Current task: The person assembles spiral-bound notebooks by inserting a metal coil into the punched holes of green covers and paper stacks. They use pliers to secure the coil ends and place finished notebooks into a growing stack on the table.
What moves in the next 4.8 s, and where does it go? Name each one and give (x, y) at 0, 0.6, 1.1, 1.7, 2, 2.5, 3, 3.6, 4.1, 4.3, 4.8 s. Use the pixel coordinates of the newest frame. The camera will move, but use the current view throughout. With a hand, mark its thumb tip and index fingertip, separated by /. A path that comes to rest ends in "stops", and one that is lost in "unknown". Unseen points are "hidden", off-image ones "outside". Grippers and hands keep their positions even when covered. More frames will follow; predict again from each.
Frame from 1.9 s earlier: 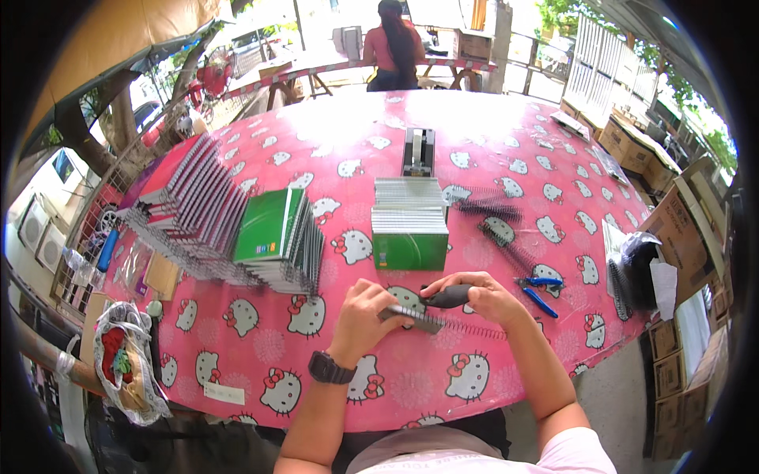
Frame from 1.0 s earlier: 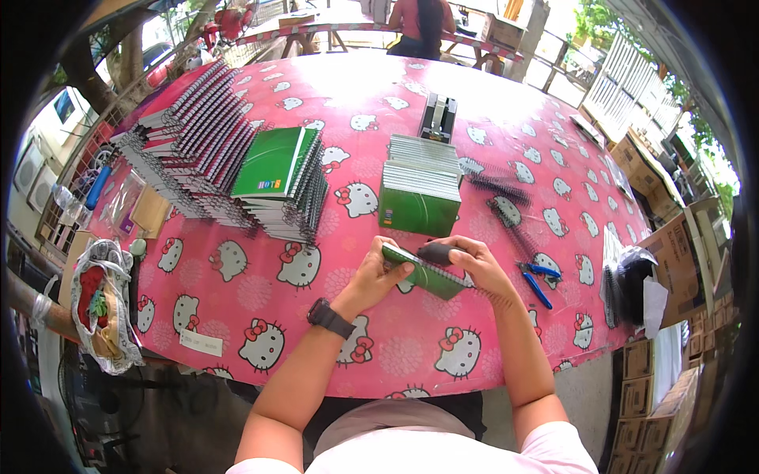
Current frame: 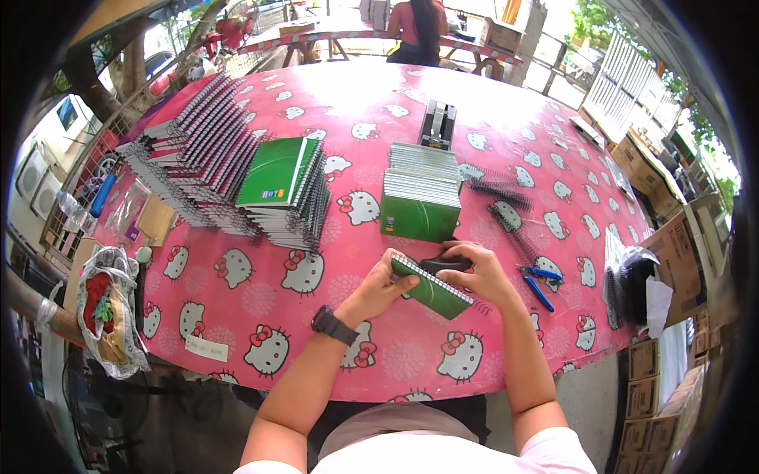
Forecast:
green notebook: (432, 289) (424, 285) (414, 287) (414, 294) (268, 165) (277, 170) stops
green notebook: (419, 218) (419, 218) (419, 218) (419, 218) (419, 218) (419, 218) (428, 213) (406, 277) (411, 280) (388, 278) (387, 285)
black curved rubber pad: (448, 263) (496, 250) (496, 250) (496, 250) (496, 250) (469, 267) (459, 257) (459, 257) (459, 257) (459, 257) (467, 266)
black spiral coil: (440, 283) (417, 268) (421, 278) (405, 280) (294, 154) (306, 170) stops
black spiral coil: hidden hidden hidden hidden hidden hidden (509, 223) (458, 272) (457, 280) (449, 286) (459, 306)
left hand: (415, 276)/(407, 264) (422, 272)/(416, 260) (428, 283)/(423, 271) (413, 273)/(406, 269) (280, 93)/(276, 103) (420, 189)/(425, 176) (409, 204)/(411, 195) (398, 276)/(401, 267) (408, 278)/(410, 267) (431, 292)/(430, 273) (438, 294)/(432, 275)
right hand: (441, 275)/(445, 256) (431, 271)/(434, 254) (434, 291)/(445, 271) (434, 282)/(431, 260) (447, 258)/(456, 223) (453, 262)/(463, 237) (509, 235)/(514, 221) (453, 276)/(449, 266) (448, 285)/(443, 261) (446, 285)/(444, 255) (459, 280)/(463, 251)

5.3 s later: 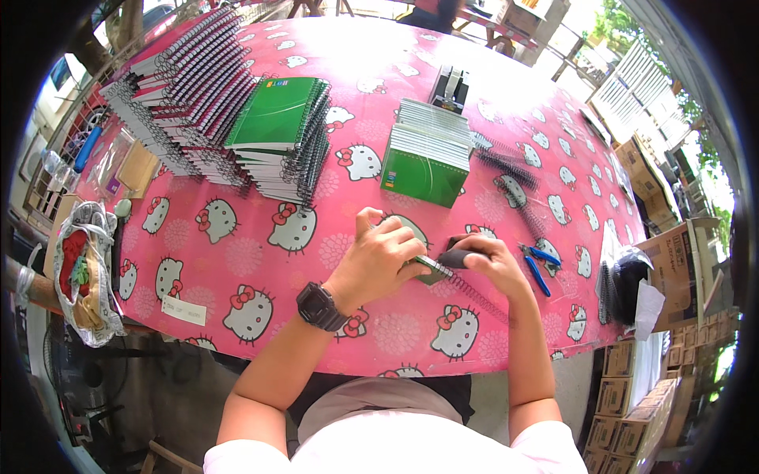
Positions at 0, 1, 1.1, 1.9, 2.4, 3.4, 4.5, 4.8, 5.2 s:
green notebook: (417, 261) (418, 261) (418, 259) (436, 262) (437, 268) (420, 228) (271, 110) stops
green notebook: (422, 178) (422, 178) (422, 178) (422, 178) (422, 178) (422, 178) (422, 178) (430, 177) (397, 239)
black curved rubber pad: (459, 256) (454, 238) (455, 238) (533, 253) stops
black spiral coil: (465, 288) (447, 272) (454, 277) (431, 234) (439, 241) (418, 200) (242, 109) stops
black spiral coil: hidden hidden hidden hidden hidden hidden (501, 196) (515, 190) (483, 226)
left hand: (425, 271)/(422, 257) (416, 263)/(393, 232) (417, 261)/(394, 230) (422, 240)/(417, 223) (418, 239)/(419, 227) (381, 187)/(369, 169) (431, 175)/(437, 162) (427, 164)/(431, 151) (386, 234)/(399, 222)
right hand: (476, 262)/(453, 260) (450, 237)/(442, 235) (477, 232)/(442, 230) (431, 251)/(436, 224) (426, 249)/(437, 230) (444, 228)/(452, 193) (501, 207)/(506, 199) (529, 196)/(530, 189) (476, 228)/(469, 214)

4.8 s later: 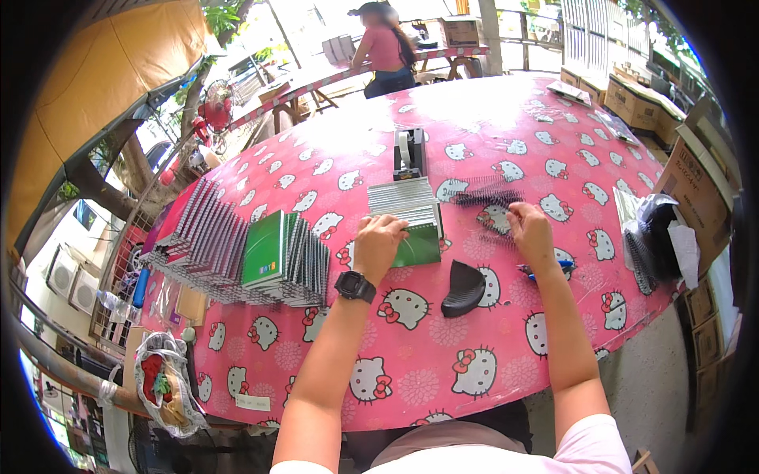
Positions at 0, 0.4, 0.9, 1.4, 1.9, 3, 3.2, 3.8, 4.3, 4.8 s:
green notebook: (414, 244) (396, 309) (403, 310) (402, 310) (390, 311) (400, 324) (400, 327) (399, 327) (404, 327) (409, 323)
black curved rubber pad: (464, 289) (464, 289) (464, 289) (464, 289) (464, 289) (425, 308) (427, 301) (430, 306) (412, 348) (426, 306)
black spiral coil: (498, 216) (461, 271) (441, 297) (441, 302) (444, 310) (460, 325) (463, 325) (411, 317) (413, 318) (447, 335)
left hand: (407, 234)/(405, 223) (384, 309)/(390, 296) (384, 311)/(398, 297) (385, 312)/(396, 298) (421, 319)/(412, 302) (415, 331)/(398, 321) (415, 332)/(397, 322) (410, 326)/(397, 318) (408, 329)/(403, 319) (418, 330)/(406, 323)
right hand: (513, 215)/(512, 206) (456, 276)/(444, 267) (440, 302)/(431, 292) (436, 307)/(429, 298) (430, 307)/(419, 286) (435, 315)/(424, 307) (437, 305)/(428, 300) (442, 338)/(426, 322) (445, 364)/(422, 337) (451, 301)/(442, 304)

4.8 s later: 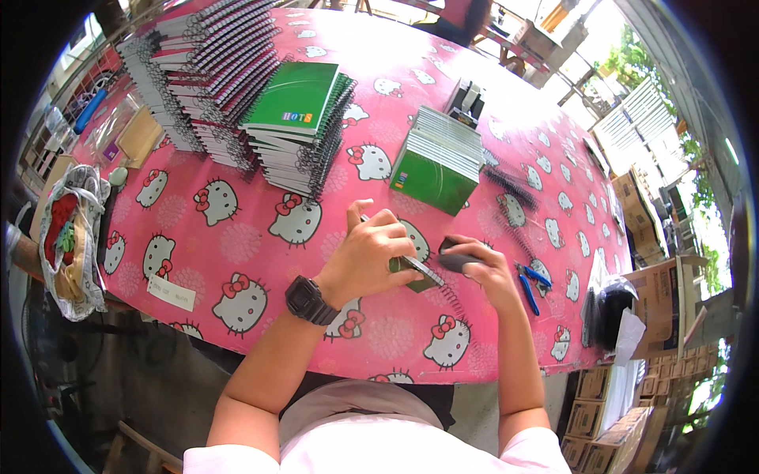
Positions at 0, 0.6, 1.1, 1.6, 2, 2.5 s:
green notebook: (407, 263) (404, 252) (414, 264) (412, 266) (409, 269) (419, 280)
black curved rubber pad: (458, 257) (458, 253) (453, 253) (444, 241) (445, 237) (468, 222)
black spiral coil: (448, 295) (447, 279) (445, 283) (440, 270) (436, 274) (426, 250)
left hand: (415, 275)/(408, 262) (411, 260)/(392, 194) (410, 266)/(394, 232) (393, 240)/(392, 223) (388, 237)/(396, 216) (402, 243)/(411, 232)
right hand: (480, 265)/(449, 259) (474, 257)/(439, 249) (463, 255)/(438, 246) (475, 245)/(437, 232) (457, 246)/(429, 229) (421, 253)/(432, 227)

